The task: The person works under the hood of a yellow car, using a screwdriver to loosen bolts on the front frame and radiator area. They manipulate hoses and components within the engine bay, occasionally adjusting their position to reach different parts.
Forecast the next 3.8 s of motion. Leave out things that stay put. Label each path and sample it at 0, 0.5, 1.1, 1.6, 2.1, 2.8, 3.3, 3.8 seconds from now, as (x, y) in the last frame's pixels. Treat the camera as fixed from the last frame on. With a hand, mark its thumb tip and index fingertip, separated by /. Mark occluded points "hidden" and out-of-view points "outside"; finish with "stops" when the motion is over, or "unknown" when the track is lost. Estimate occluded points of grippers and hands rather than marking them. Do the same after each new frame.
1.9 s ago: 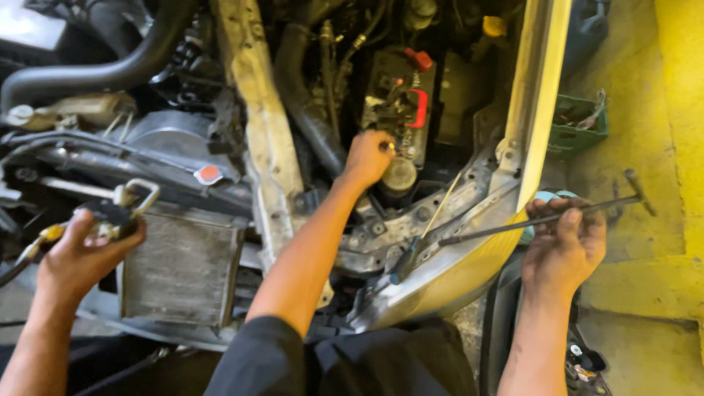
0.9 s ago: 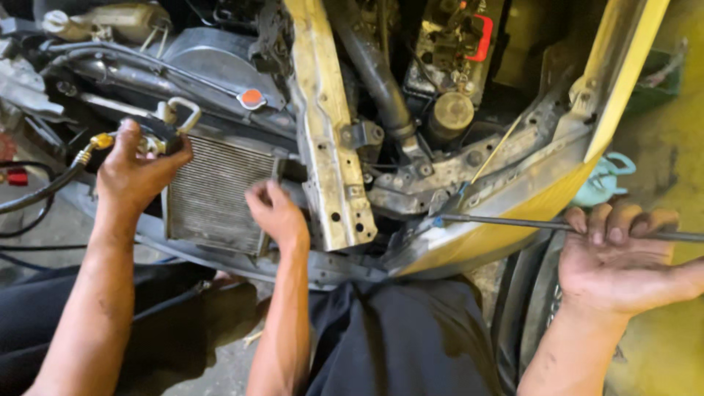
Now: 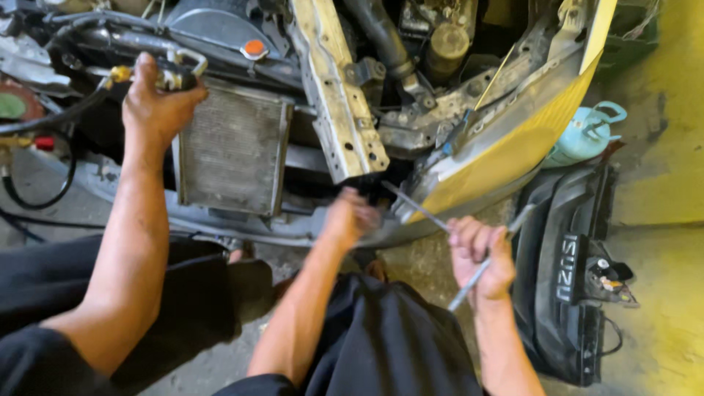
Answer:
metal T-handle socket wrench: (445, 225) (430, 254) (516, 27) (497, 21) (476, 63) stops
long screwdriver with blue and black handle: (471, 113) (471, 113) (471, 113) (471, 113) (471, 113) (470, 179) (378, 256) (373, 249)
left hand: (351, 187)/(360, 193) (388, 212)/(397, 213) (315, 200)/(318, 207) (315, 192)/(319, 196) (321, 195)/(323, 202) (355, 201)/(356, 207) (377, 197)/(378, 192) (293, 122)/(296, 114)
right hand: (508, 224)/(481, 255) (454, 287)/(443, 276) (523, 42)/(515, 51) (504, 35)/(493, 41) (494, 73)/(508, 76) (461, 191)/(473, 178) (377, 255)/(381, 246) (375, 247)/(368, 254)

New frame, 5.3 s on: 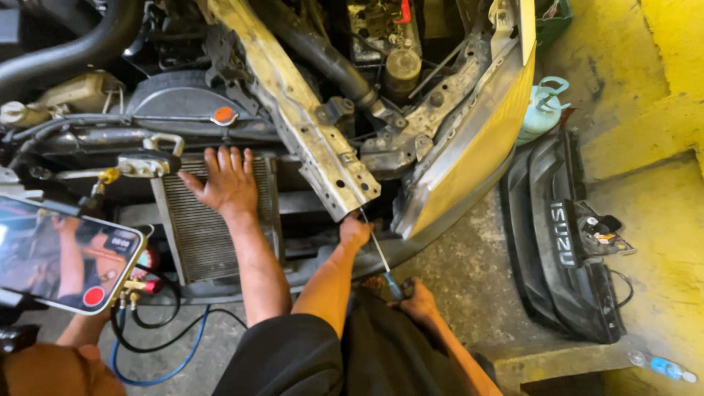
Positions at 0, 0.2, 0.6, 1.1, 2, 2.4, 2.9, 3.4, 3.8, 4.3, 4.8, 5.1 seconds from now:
long screwdriver with blue and black handle: (388, 274) (388, 274) (391, 276) (390, 276) (388, 278) (386, 277) (383, 268) (390, 279) (428, 283) (477, 195) (476, 130) (469, 120)
left hand: (377, 214)/(362, 200) (373, 209)/(359, 198) (367, 193)/(359, 189) (177, 181)/(203, 154) (367, 202)/(367, 204) (366, 207)/(364, 209) (375, 231)/(368, 232) (367, 232)/(362, 237) (357, 189)/(362, 193) (354, 174)/(361, 177) (353, 171)/(359, 172) (350, 167)/(356, 168)
right hand: (381, 300)/(398, 278) (380, 302)/(382, 286) (385, 303)/(392, 287) (388, 305)/(389, 295) (384, 296)/(388, 282) (377, 300)/(398, 280) (373, 300)/(399, 280) (393, 297)/(393, 290) (428, 308)/(430, 291) (468, 233)/(469, 219) (474, 166)/(471, 157) (471, 156)/(468, 146)

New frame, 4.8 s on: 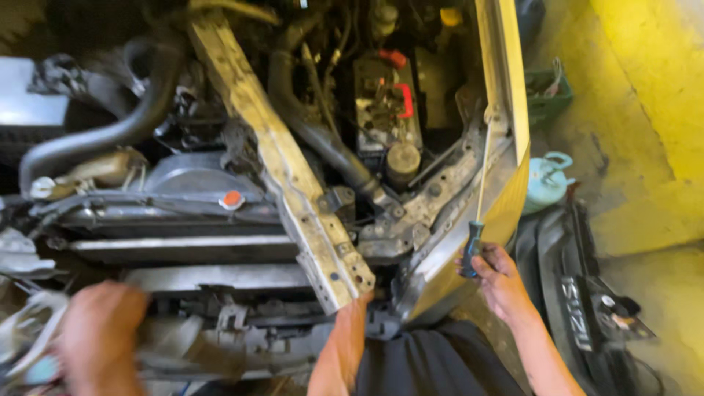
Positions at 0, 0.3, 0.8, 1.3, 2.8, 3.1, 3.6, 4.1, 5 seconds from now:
long screwdriver with blue and black handle: (476, 223) (471, 212) (460, 202) (470, 204) (399, 377) (382, 367) (377, 360) (376, 354) (454, 350)
left hand: (355, 247)/(361, 247) (353, 243)/(358, 243) (347, 249)/(352, 248) (348, 265)/(351, 264) (347, 366)/(348, 367) (334, 363)/(336, 364) (335, 375)/(335, 379) (317, 386)/(320, 392) (294, 374)/(298, 369)
right hand: (476, 258)/(474, 246) (473, 246)/(470, 235) (471, 237)/(466, 229) (474, 235)/(470, 216) (398, 370)/(409, 364) (378, 356)/(393, 345) (365, 343)/(382, 346) (365, 341)/(382, 348) (443, 345)/(448, 348)

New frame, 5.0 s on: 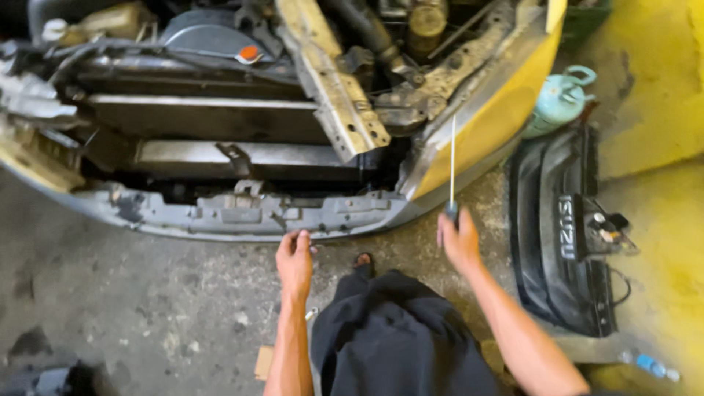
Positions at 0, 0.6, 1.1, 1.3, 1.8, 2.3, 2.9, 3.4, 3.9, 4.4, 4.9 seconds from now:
long screwdriver with blue and black handle: (452, 204) (467, 87) (467, 86) (467, 86) (462, 91) (455, 89) (450, 78) (442, 83) stops
left hand: (305, 231)/(307, 231) (373, 97)/(368, 79) (385, 94)/(402, 53) (382, 96)/(399, 64) (380, 92)/(394, 64) (380, 91)/(393, 58) (249, 42)/(243, 38) (349, 159)/(351, 155) (360, 152)/(358, 144) (362, 156)/(356, 147) (358, 157)/(351, 145)
right hand: (441, 213)/(445, 217) (454, 107)/(480, 97) (455, 114)/(471, 114) (457, 117)/(471, 116) (447, 119)/(471, 116) (443, 113)/(476, 106) (455, 92)/(474, 86) (399, 75)/(412, 56) (388, 80)/(400, 44) (392, 78)/(398, 40) (456, 125)/(464, 126)

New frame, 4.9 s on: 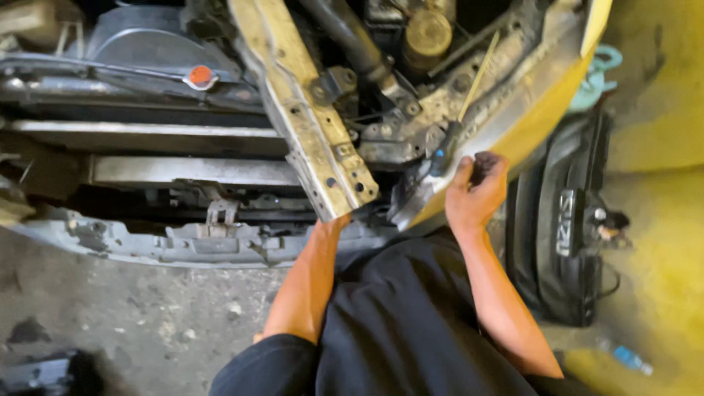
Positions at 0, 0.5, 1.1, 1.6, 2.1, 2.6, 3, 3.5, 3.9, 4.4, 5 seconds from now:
long screwdriver with blue and black handle: (456, 124) (463, 126) (388, 274) (377, 258) (379, 256) (388, 254) (375, 222) (383, 258) (366, 262) (363, 256) (366, 270)
left hand: (345, 172)/(338, 154) (349, 180)/(343, 159) (363, 204)/(360, 182) (368, 199)/(360, 172) (369, 199)/(355, 170) (371, 195)/(348, 165) (367, 195)/(371, 194) (360, 194)/(364, 195) (365, 192)/(369, 192) (360, 192)/(364, 192) (370, 200)/(371, 204)
right hand: (460, 160)/(469, 161) (448, 132)/(470, 123) (382, 275)/(392, 265) (363, 254)/(373, 245) (367, 245)/(389, 248) (374, 242)/(385, 249) (359, 222)/(374, 219) (370, 260)/(380, 257) (354, 254)/(370, 254) (350, 246)/(364, 251) (355, 261)/(367, 270)

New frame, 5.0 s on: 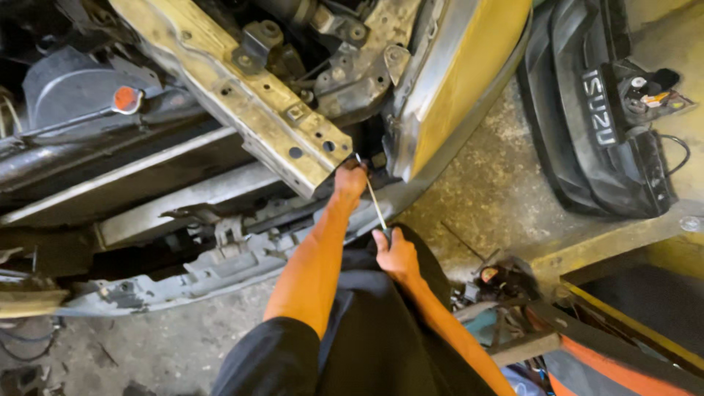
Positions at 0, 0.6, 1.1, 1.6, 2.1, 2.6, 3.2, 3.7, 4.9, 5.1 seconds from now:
long screwdriver with blue and black handle: (386, 230) (385, 226) (383, 220) (400, 237) (472, 171) outside (411, 9) stops
left hand: (366, 157)/(370, 161) (364, 156)/(370, 155) (361, 159)/(367, 156) (352, 157)/(356, 156) (353, 143)/(357, 141) (364, 154)/(367, 152) (360, 143)/(358, 141) (356, 149)/(354, 147) (192, 202)/(186, 205) outside/(231, 4)
right hand: (372, 225)/(390, 230) (371, 217)/(386, 216) (369, 212)/(386, 208) (388, 235)/(405, 236) (459, 184)/(466, 188) (427, 25)/outside outside (254, 13)/outside outside (278, 23)/outside

